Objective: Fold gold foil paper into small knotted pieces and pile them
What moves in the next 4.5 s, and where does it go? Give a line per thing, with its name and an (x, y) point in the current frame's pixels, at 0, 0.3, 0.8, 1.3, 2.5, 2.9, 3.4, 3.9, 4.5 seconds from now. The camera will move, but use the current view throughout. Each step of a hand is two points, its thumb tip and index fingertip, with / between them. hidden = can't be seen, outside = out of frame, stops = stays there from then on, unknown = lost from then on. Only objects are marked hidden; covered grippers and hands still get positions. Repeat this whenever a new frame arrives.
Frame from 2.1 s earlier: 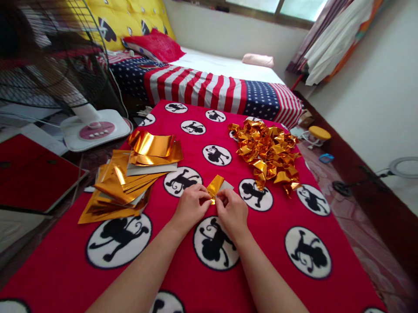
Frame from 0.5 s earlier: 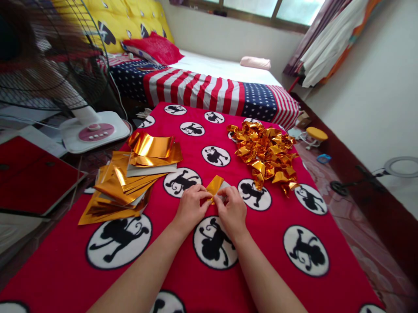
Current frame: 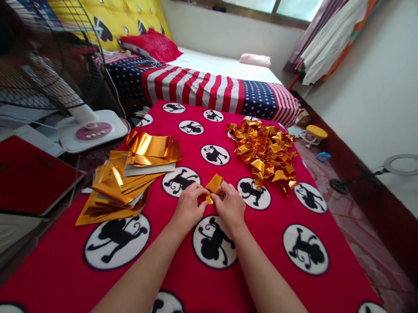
small folded gold foil paper: (214, 186) (214, 187) (210, 189) (214, 190) (213, 204) (214, 205) (214, 199) (215, 200) (223, 197)
left hand: (207, 200)/(211, 196) (207, 200)/(212, 196) (205, 200)/(211, 200) (206, 200)/(212, 196) (208, 194)/(210, 193) (210, 196)/(214, 193) (213, 197)/(216, 196) (214, 201)/(217, 201) (218, 207)/(221, 207)
right hand: (214, 194)/(217, 196) (218, 192)/(219, 193) (201, 201)/(209, 181) (219, 179)/(214, 176) (217, 190)/(215, 196) (220, 195)/(221, 197) (221, 192)/(221, 195) (229, 204)/(219, 201) (227, 209)/(221, 209)

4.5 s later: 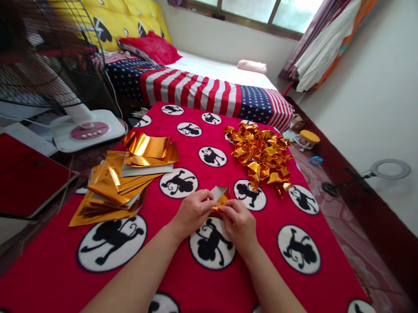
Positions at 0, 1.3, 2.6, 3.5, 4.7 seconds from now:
small folded gold foil paper: (220, 198) (220, 197) (220, 197) (208, 191) (206, 190)
left hand: (215, 208)/(218, 208) (211, 204)/(211, 209) (213, 205)/(218, 204) (199, 199)/(208, 200) (209, 204)/(209, 206)
right hand: (224, 210)/(218, 210) (221, 203)/(223, 209) (226, 204)/(225, 204) (219, 195)/(210, 199) (216, 199)/(211, 200)

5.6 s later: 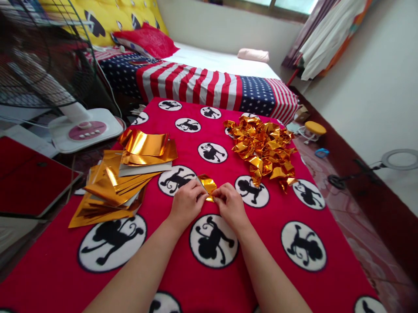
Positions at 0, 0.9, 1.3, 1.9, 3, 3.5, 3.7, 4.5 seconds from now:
left hand: (206, 193)/(207, 197) (207, 194)/(211, 194) (207, 194)/(210, 194) (190, 184)/(191, 184) (198, 192)/(205, 191) (199, 200)/(207, 197) (197, 200)/(207, 192) (198, 198)/(205, 192)

